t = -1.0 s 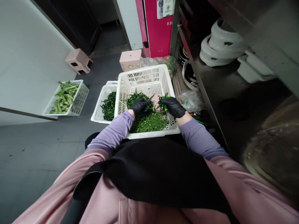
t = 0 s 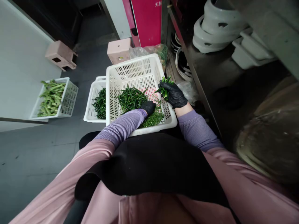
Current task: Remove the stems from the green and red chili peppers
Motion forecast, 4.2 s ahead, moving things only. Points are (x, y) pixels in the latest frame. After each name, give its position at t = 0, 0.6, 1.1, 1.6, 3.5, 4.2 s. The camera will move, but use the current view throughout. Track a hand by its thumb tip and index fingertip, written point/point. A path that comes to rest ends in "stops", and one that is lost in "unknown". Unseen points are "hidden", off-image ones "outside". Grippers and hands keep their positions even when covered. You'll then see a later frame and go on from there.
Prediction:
bunch of green chili peppers: (164, 88) (155, 103) (161, 91) (156, 102) (160, 93) (151, 102)
left hand: (154, 109)/(155, 108) (148, 89)/(145, 94) (152, 111)/(151, 108) (148, 95)/(145, 99) unknown
right hand: (157, 81)/(160, 82) (147, 102)/(150, 102) (153, 87)/(156, 86) (150, 100)/(152, 99) (152, 92)/(153, 90) (142, 104)/(146, 97)

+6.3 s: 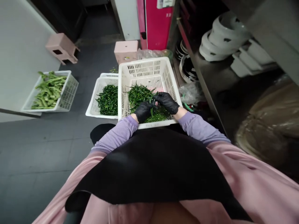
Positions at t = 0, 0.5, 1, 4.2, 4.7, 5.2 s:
bunch of green chili peppers: (155, 100) (172, 93) (170, 88) (170, 94) (159, 101) (169, 95)
left hand: (159, 102)/(157, 106) (155, 94)/(154, 97) (163, 95)/(160, 101) (149, 108)/(145, 107) (150, 108)/(149, 109) (149, 100)/(146, 99)
right hand: (149, 97)/(156, 100) (162, 86)/(165, 92) (166, 82)/(170, 88) (162, 89)/(165, 94) (154, 106)/(156, 103) (160, 90)/(162, 92)

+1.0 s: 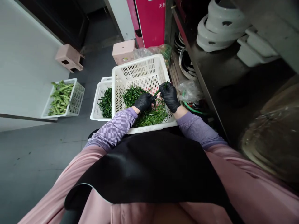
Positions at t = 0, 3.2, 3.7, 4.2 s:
bunch of green chili peppers: (161, 89) (162, 96) (152, 104) (161, 97)
left hand: (156, 97)/(154, 102) (144, 110)/(141, 109) (144, 110)/(144, 111) (143, 102)/(141, 101)
right hand: (156, 82)/(162, 89) (152, 90)/(157, 96) (146, 109)/(149, 106) (150, 92)/(154, 94)

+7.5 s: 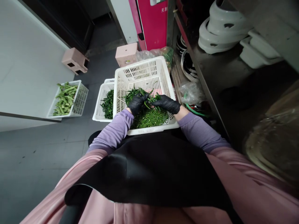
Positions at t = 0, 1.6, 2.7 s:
bunch of green chili peppers: (156, 100) (158, 97) (163, 98)
left hand: (151, 92)/(148, 96) (148, 87)/(146, 93) (152, 105)/(147, 105)
right hand: (149, 104)/(153, 103) (149, 99)/(153, 97) (154, 95)/(158, 95)

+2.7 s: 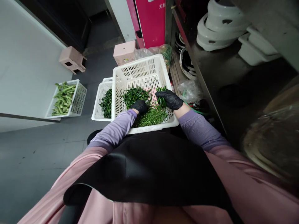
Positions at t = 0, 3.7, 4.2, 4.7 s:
bunch of green chili peppers: (161, 97) (161, 91) (161, 87) (160, 91)
left hand: (151, 104)/(146, 104) (160, 97)/(154, 100) (160, 94)/(155, 102) (148, 91)/(150, 94)
right hand: (153, 94)/(156, 94) (152, 89)/(154, 86) (150, 91)/(152, 85) (150, 93)/(156, 91)

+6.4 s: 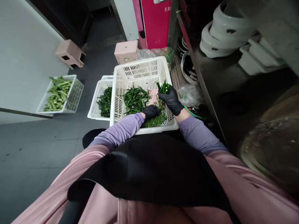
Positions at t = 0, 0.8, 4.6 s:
left hand: (164, 110)/(157, 111) (148, 95)/(146, 96) (150, 99)/(152, 99)
right hand: (156, 93)/(161, 89) (159, 89)/(161, 88) (149, 95)/(153, 94)

